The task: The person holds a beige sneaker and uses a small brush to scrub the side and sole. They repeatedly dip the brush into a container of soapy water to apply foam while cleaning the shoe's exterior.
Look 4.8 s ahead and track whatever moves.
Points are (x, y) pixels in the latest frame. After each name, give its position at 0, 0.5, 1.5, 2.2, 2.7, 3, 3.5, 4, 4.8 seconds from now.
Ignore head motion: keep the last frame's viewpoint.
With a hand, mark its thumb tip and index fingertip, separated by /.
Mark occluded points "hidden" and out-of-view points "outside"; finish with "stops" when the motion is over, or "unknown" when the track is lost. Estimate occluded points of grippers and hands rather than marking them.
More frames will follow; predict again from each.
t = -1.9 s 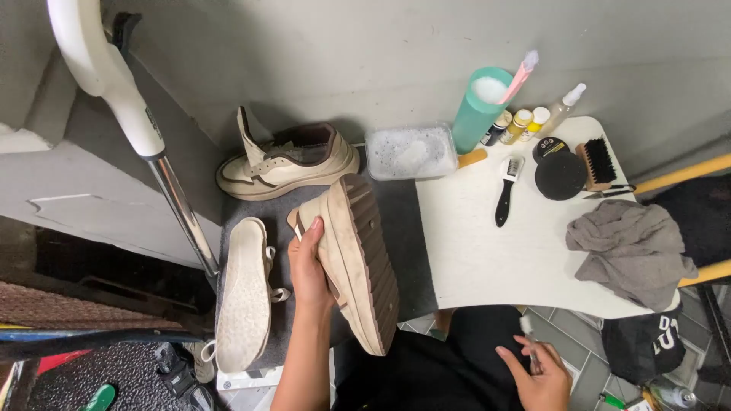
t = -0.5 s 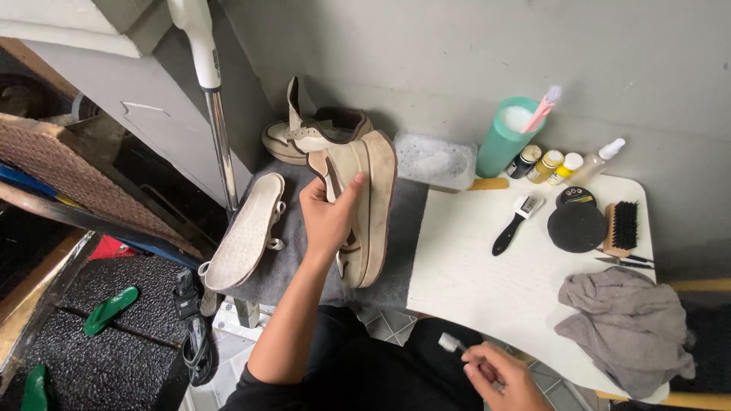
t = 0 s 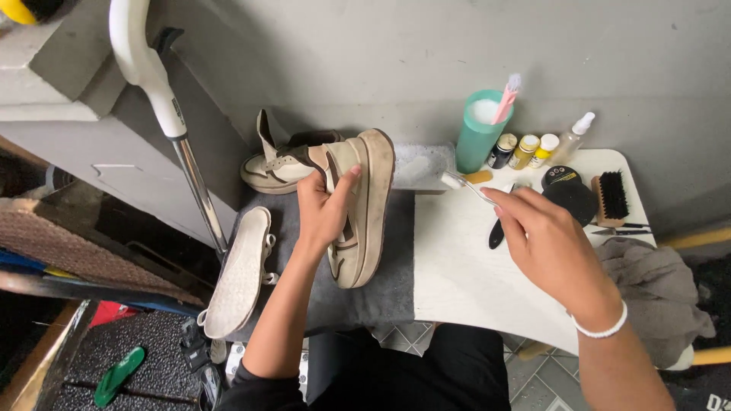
beige sneaker with brown trim: (359, 205) (347, 197) (345, 197) (334, 195) (336, 200) (347, 213) (359, 222) stops
small clear toothbrush: (484, 198) (442, 159) (449, 166) (445, 165) (451, 155) (457, 171) (457, 181) (455, 168) (406, 179)
left hand: (355, 168)/(322, 196) (331, 161)/(322, 199) (321, 169)/(322, 183) (315, 162)/(311, 167) (312, 167)/(313, 180) (321, 169)/(325, 183) (340, 172)/(341, 186) (350, 178)/(346, 182) (349, 176)/(346, 181)
right hand: (505, 213)/(485, 190) (456, 163)/(441, 160) (466, 170)/(459, 182) (460, 171)/(454, 176) (463, 165)/(459, 167) (462, 179)/(455, 168) (462, 186)/(453, 180) (458, 172)/(450, 164) (425, 182)/(406, 180)

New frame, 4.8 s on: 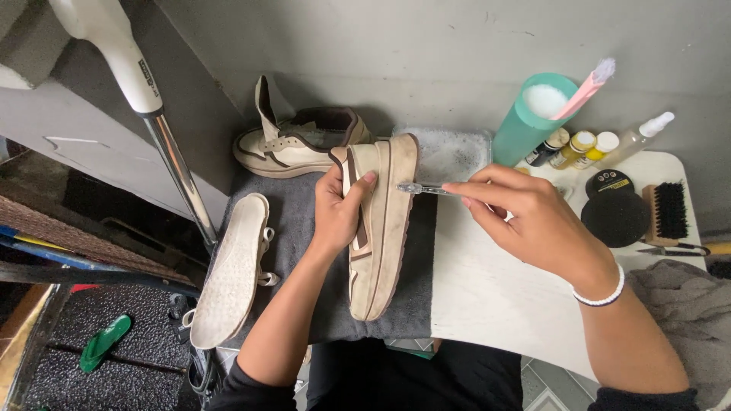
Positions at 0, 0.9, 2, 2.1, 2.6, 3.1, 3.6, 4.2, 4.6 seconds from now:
small clear toothbrush: (448, 192) (446, 205) (452, 206) (457, 192) (454, 204) (448, 202) (457, 191) (450, 194) (441, 201)
right hand: (472, 198)/(447, 193) (468, 213)/(441, 203) (466, 213)/(455, 211) (471, 201)/(460, 195) (469, 210)/(453, 203) (463, 210)/(446, 198) (469, 198)/(462, 195) (461, 204)/(447, 206) (456, 206)/(444, 213)

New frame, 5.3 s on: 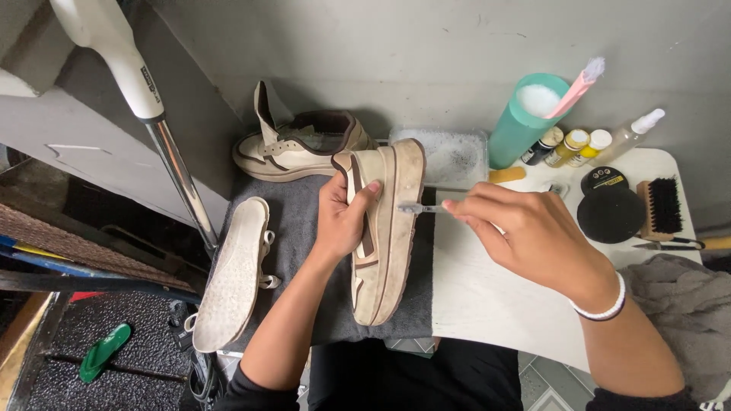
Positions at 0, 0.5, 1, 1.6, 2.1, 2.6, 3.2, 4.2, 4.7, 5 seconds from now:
small clear toothbrush: (449, 210) (446, 205) (445, 211) (449, 207) (447, 212) (449, 204) (448, 215) (447, 208) (454, 214) (458, 194)

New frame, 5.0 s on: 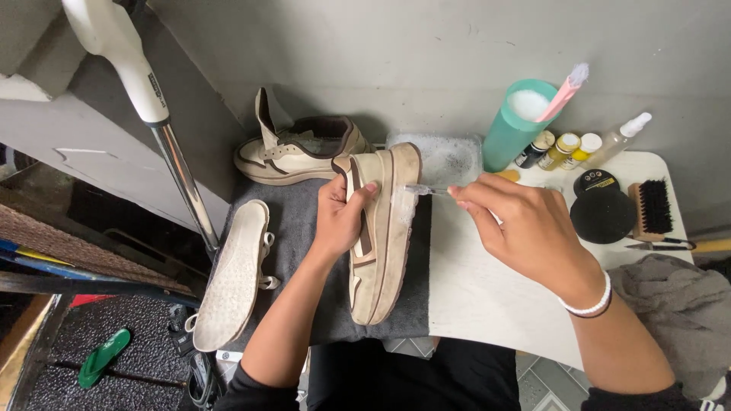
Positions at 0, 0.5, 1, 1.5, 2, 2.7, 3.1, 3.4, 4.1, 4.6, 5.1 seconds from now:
small clear toothbrush: (453, 193) (445, 217) (448, 204) (444, 201) (451, 195) (443, 212) (448, 199) (445, 220) (452, 214) (454, 213) (451, 201)
right hand: (466, 201)/(459, 213) (459, 214)/(460, 230) (461, 207)/(455, 217) (457, 208)/(452, 219) (458, 200)/(455, 209) (453, 211)/(454, 226) (457, 204)/(456, 216) (458, 214)/(459, 228) (463, 213)/(464, 228) (466, 213)/(467, 228) (466, 209)/(460, 222)

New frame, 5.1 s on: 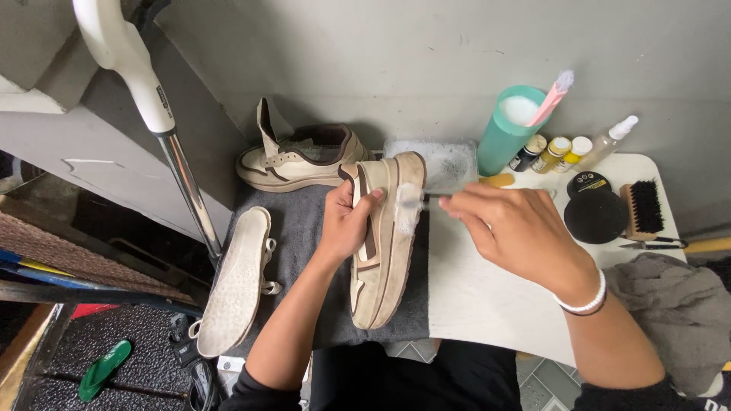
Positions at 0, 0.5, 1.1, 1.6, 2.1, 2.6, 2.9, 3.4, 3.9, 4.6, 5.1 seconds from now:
small clear toothbrush: (445, 202) (447, 216) (451, 198) (450, 203) (447, 213) (450, 199) (446, 207) (447, 213) (445, 214) (441, 212) (428, 235)
right hand: (459, 209)/(454, 222) (461, 213)/(449, 227) (462, 203)/(464, 216) (460, 207)/(463, 220) (460, 214)/(460, 228) (462, 204)/(462, 218) (458, 210)/(460, 225) (460, 213)/(462, 226) (459, 213)/(462, 228) (446, 223)/(441, 228) (433, 247)/(424, 249)

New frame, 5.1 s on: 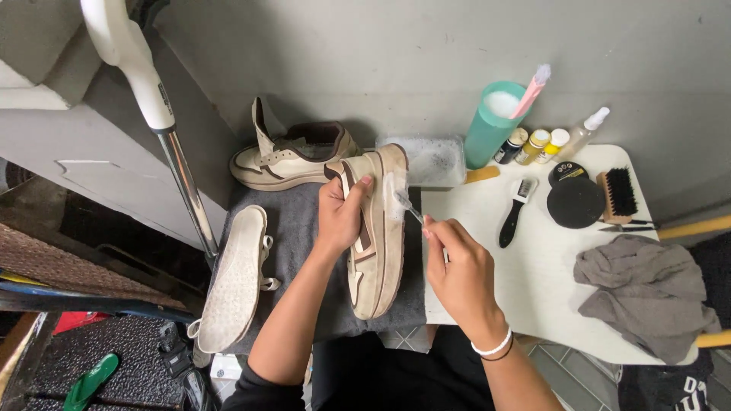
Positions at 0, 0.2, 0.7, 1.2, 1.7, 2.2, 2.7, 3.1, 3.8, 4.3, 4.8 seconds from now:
beige sneaker with brown trim: (371, 228) (374, 227) (373, 227) (372, 227) (372, 228) (376, 219) (374, 212) (372, 220) (358, 216) (399, 262) (400, 258)
small clear toothbrush: (425, 221) (426, 212) (425, 217) (424, 205) (425, 210) (431, 224) (434, 233) (432, 231) (452, 238) (501, 256) (486, 252)
left hand: (364, 179)/(360, 198) (363, 180)/(362, 196) (362, 180)/(362, 193) (358, 179)/(355, 194) (361, 177)/(359, 190) (364, 175)/(364, 194) (353, 181)/(356, 213) (381, 210)/(353, 239) (318, 215)/(333, 225) (410, 211)/(407, 223) (417, 205)/(413, 222)
right hand: (431, 232)/(422, 235) (428, 217)/(421, 220) (427, 225)/(420, 223) (430, 215)/(419, 212) (429, 218)/(421, 218) (436, 232)/(427, 235) (438, 243)/(430, 241) (433, 239)/(428, 237) (457, 245)/(449, 240) (507, 268)/(500, 256) (492, 260)/(482, 253)

